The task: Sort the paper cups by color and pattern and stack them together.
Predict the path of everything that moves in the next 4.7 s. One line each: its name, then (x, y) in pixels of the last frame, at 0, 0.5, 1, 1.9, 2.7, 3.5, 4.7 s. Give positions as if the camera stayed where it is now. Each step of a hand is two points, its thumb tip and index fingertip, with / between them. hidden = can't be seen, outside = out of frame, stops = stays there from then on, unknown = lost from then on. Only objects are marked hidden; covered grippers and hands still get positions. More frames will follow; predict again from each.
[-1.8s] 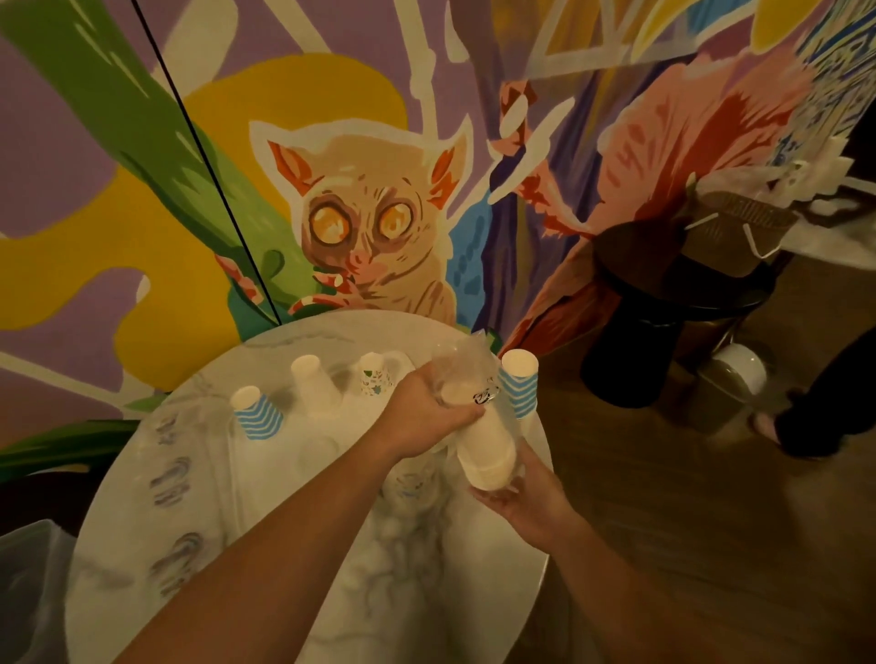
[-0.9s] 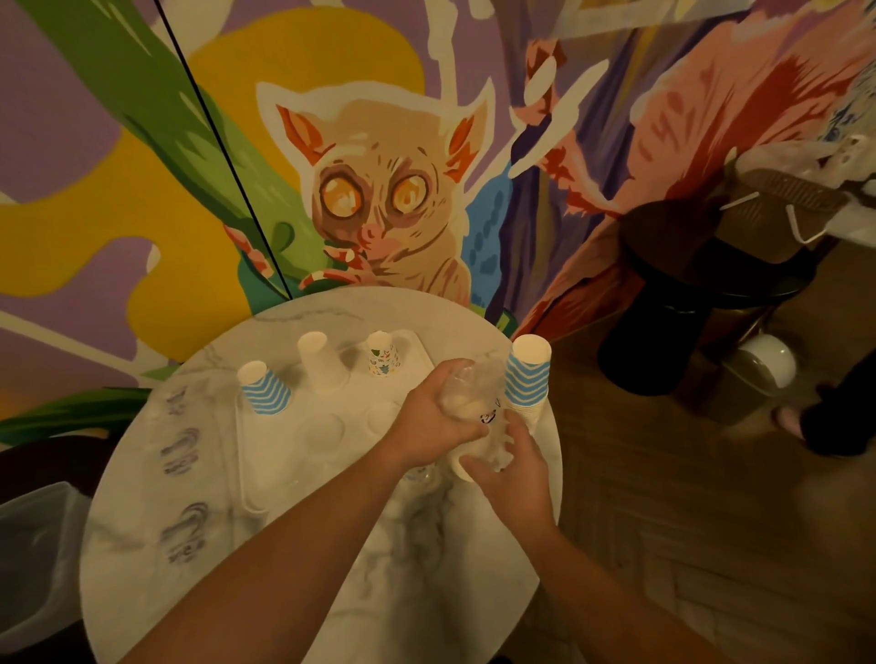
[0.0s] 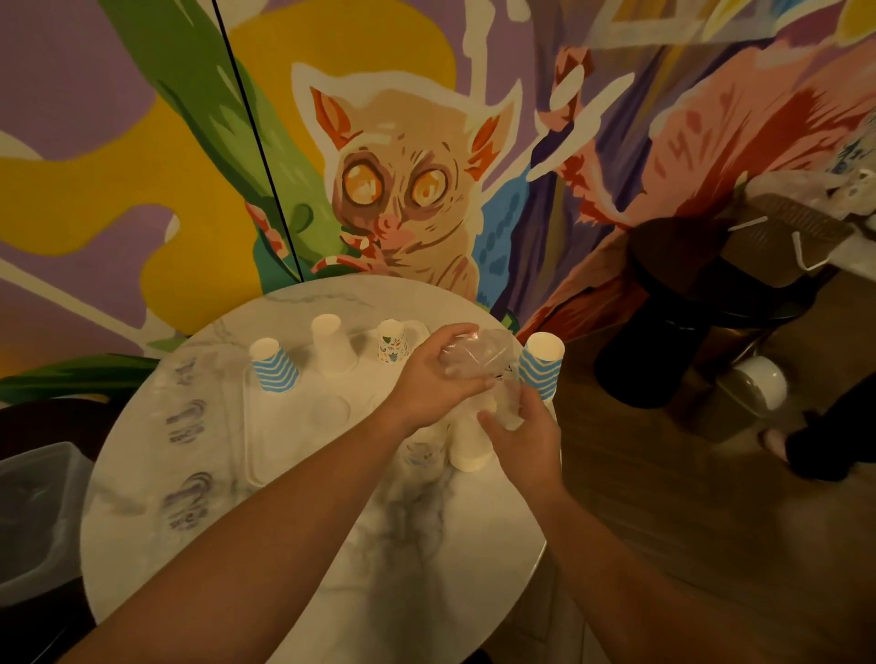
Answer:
clear plastic sleeve with recycling marks: (487, 376) (427, 299) (320, 330) (343, 383) (369, 288) (267, 300) (163, 448)
left hand: (495, 382)/(478, 330) (422, 287)/(413, 254) (288, 205)/(283, 207) (362, 284)/(350, 259) (317, 243)/(321, 254) (250, 272)/(273, 308) (148, 470)/(142, 443)
right hand: (481, 412)/(506, 384) (449, 298)/(478, 266) (355, 311)/(369, 323) (405, 226)/(398, 238) (396, 272)/(386, 277) (307, 261)/(314, 297) (186, 425)/(212, 391)

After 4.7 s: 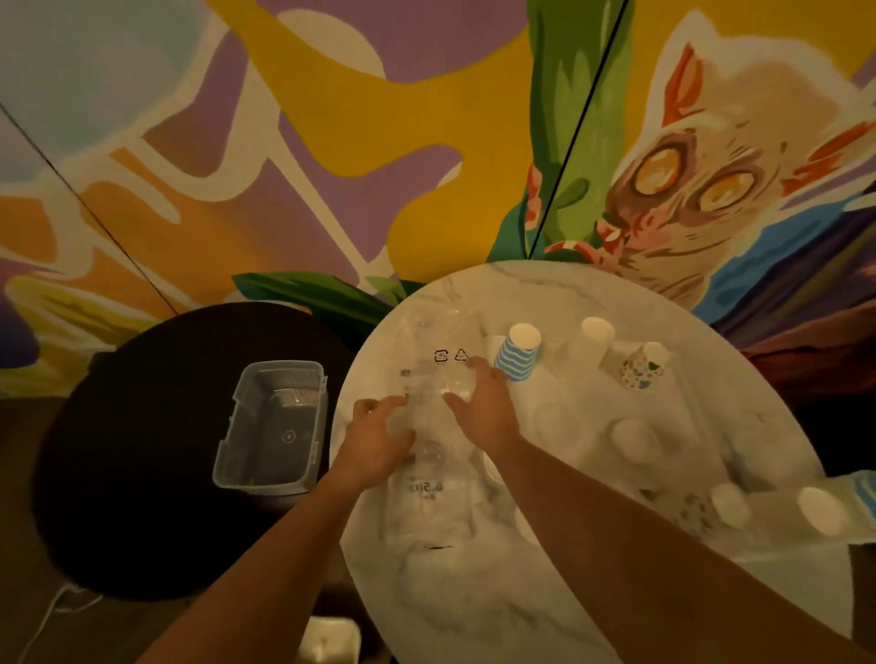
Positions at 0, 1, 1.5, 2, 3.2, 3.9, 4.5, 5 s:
clear plastic sleeve with recycling marks: (435, 418) (436, 424) (518, 442) stops
stack of floral patterned paper cups: (709, 511) (709, 511) (709, 511) (701, 515) (761, 425) (765, 346) (799, 367) (765, 349)
clear plastic sleeve: (704, 512) (704, 512) (704, 512) (693, 518) (740, 423) (764, 391) (781, 382) (757, 381)
left hand: (416, 433)/(406, 401) (435, 386)/(438, 359) (474, 366)/(479, 352) (720, 527)/(745, 472) (842, 402)/(809, 377) (817, 298)/(761, 290) (875, 312)/(817, 287) (818, 293)/(772, 272)
right hand: (445, 396)/(467, 366) (432, 498)/(435, 466) (551, 479)/(537, 462) (731, 594)/(726, 581) (790, 474)/(815, 420) (782, 495)/(782, 461) (814, 461)/(863, 432) outside/(866, 425)

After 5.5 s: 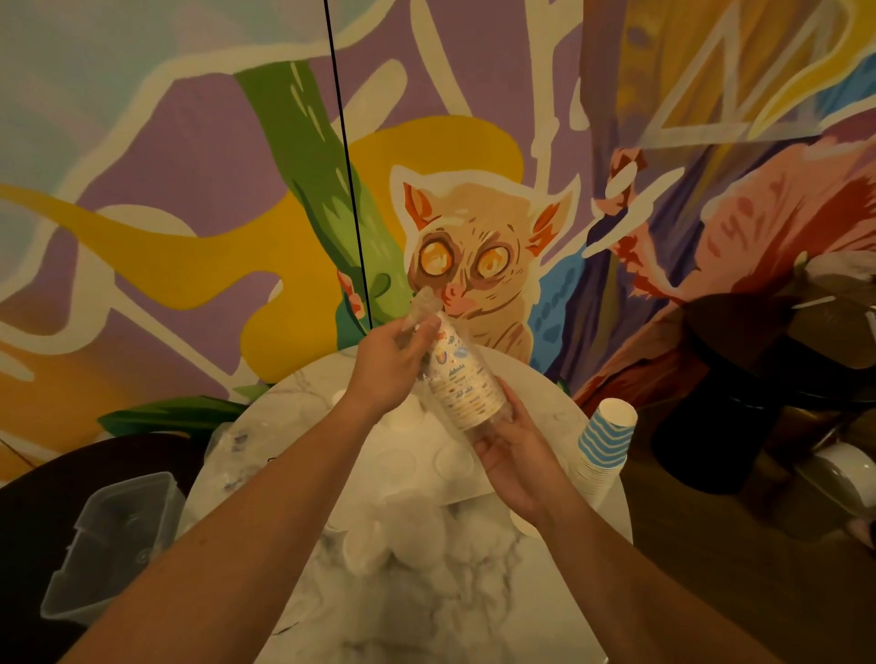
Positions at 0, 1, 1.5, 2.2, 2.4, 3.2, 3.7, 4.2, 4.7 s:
stack of floral patterned paper cups: (460, 376) (478, 456) (492, 497) (484, 506) stops
clear plastic sleeve: (456, 372) (475, 433) (491, 479) (487, 468) (486, 446) (422, 387) (387, 401) (322, 410) (264, 479)
left hand: (435, 318)/(442, 330) (480, 433)/(470, 388) (490, 496)/(487, 454) (484, 467)/(480, 429) (488, 445)/(485, 412) (382, 309)/(406, 323) (334, 335)/(338, 349) (305, 375)/(310, 383) (209, 468)/(215, 478)
right hand: (481, 417)/(486, 381) (478, 496)/(490, 450) (485, 531)/(497, 499) (498, 516)/(508, 510) (497, 502)/(504, 495) (455, 358)/(439, 361) (421, 372)/(401, 368) (358, 381)/(347, 387) (317, 461)/(306, 473)

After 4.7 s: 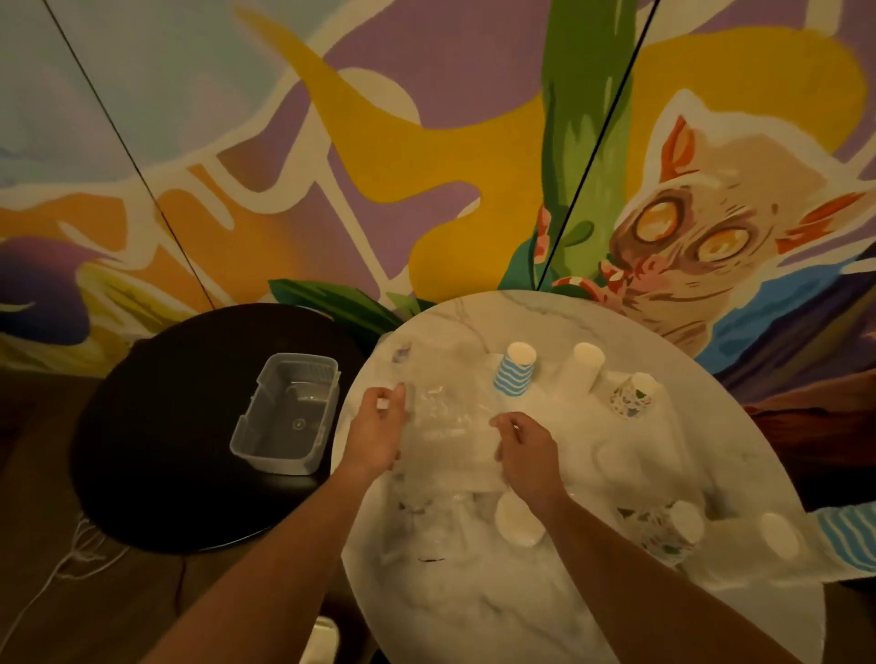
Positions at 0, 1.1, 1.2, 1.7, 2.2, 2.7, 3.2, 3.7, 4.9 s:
clear plastic sleeve: (449, 418) (426, 410) stops
sleeved stack of translucent plastic cups: (598, 527) (598, 527) (598, 527) (598, 527) (598, 527) (598, 520) (591, 535) (600, 511) (628, 448)
left hand: (401, 387)/(398, 396) (409, 404)/(426, 380) (411, 406)/(427, 378) (399, 373)/(412, 363) (588, 535)/(589, 463) (606, 552)/(602, 481) (603, 523)/(601, 504) (598, 467)/(598, 455) (618, 378)/(631, 388)
right hand: (502, 419)/(489, 427) (412, 473)/(412, 460) (412, 476)/(410, 458) (430, 444)/(425, 426) (651, 473)/(632, 478) (623, 570)/(613, 566) (621, 553)/(601, 557) (633, 537)/(614, 524) (672, 481)/(623, 470)

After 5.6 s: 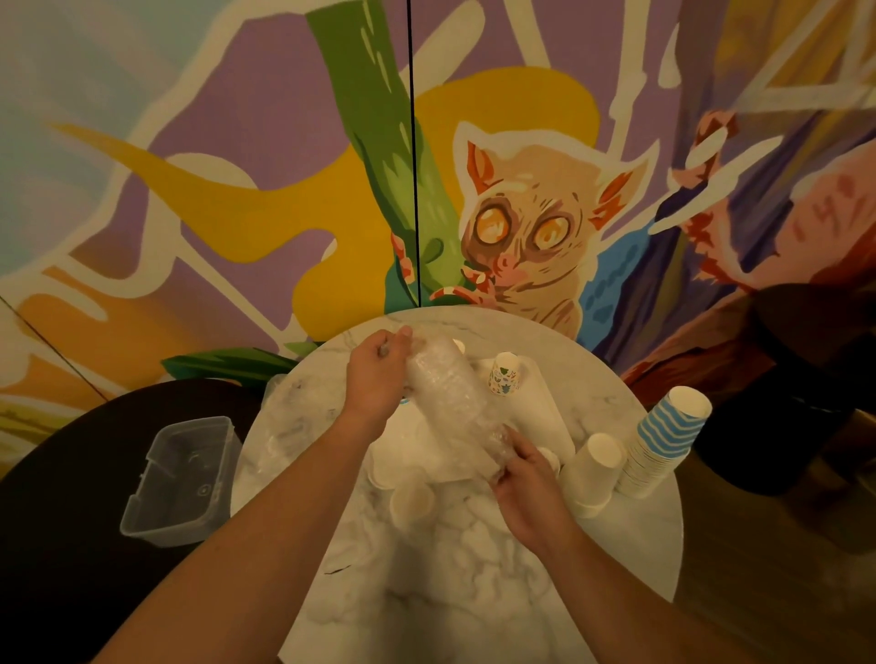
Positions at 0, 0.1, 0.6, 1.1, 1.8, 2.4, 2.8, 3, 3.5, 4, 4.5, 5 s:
sleeved stack of translucent plastic cups: (449, 390) (446, 388) (440, 388) (437, 387) (457, 389) (460, 392) (469, 396) (469, 397) (472, 430) (468, 479) (469, 477) (472, 485)
left hand: (407, 323)/(410, 357) (399, 324)/(402, 357) (383, 324)/(394, 352) (389, 326)/(395, 353) (457, 358)/(444, 347) (448, 339)/(421, 352) (465, 359)/(458, 359) (457, 348)/(441, 351) (468, 397)/(449, 381) (438, 439)/(441, 428) (439, 450)/(437, 457) (433, 453)/(451, 435)
right hand: (486, 448)/(482, 424) (498, 444)/(500, 431) (491, 449)/(482, 432) (502, 417)/(473, 424) (486, 432)/(467, 430) (490, 421)/(468, 416) (498, 425)/(489, 445) (498, 416)/(475, 421) (487, 457)/(480, 454) (491, 507)/(477, 506) (488, 510)/(486, 495) (503, 540)/(507, 526)

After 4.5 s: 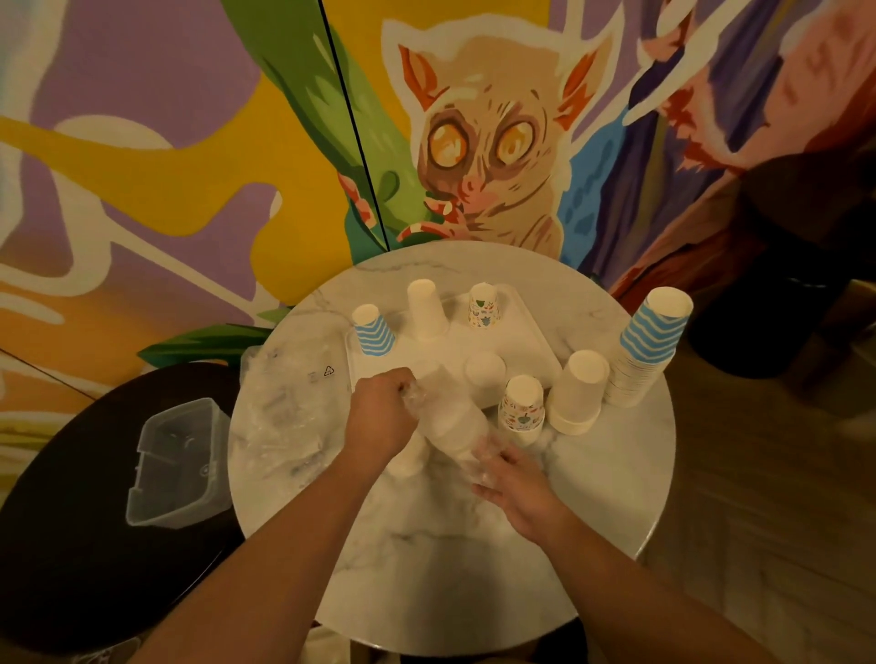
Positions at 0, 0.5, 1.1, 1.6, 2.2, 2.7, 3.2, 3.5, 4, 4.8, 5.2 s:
sleeved stack of translucent plastic cups: (450, 418) (457, 424) (462, 428) (455, 422) (453, 409) (467, 423) stops
left hand: (415, 397)/(411, 405) (410, 400)/(428, 379) (451, 411)/(447, 426) (456, 398)/(456, 406) (452, 385)/(435, 370) (452, 412)/(445, 422) (437, 399)/(442, 395) (463, 427)/(445, 415) (445, 404)/(450, 384) (439, 405)/(447, 390) (441, 408)/(447, 397)
right hand: (474, 446)/(473, 431) (495, 470)/(498, 456) (440, 461)/(468, 403) (430, 441)/(452, 401) (428, 445)/(465, 399) (440, 443)/(467, 408) (442, 454)/(471, 409) (444, 456)/(472, 417) (449, 459)/(481, 416) (450, 458)/(475, 419) (439, 448)/(466, 408)

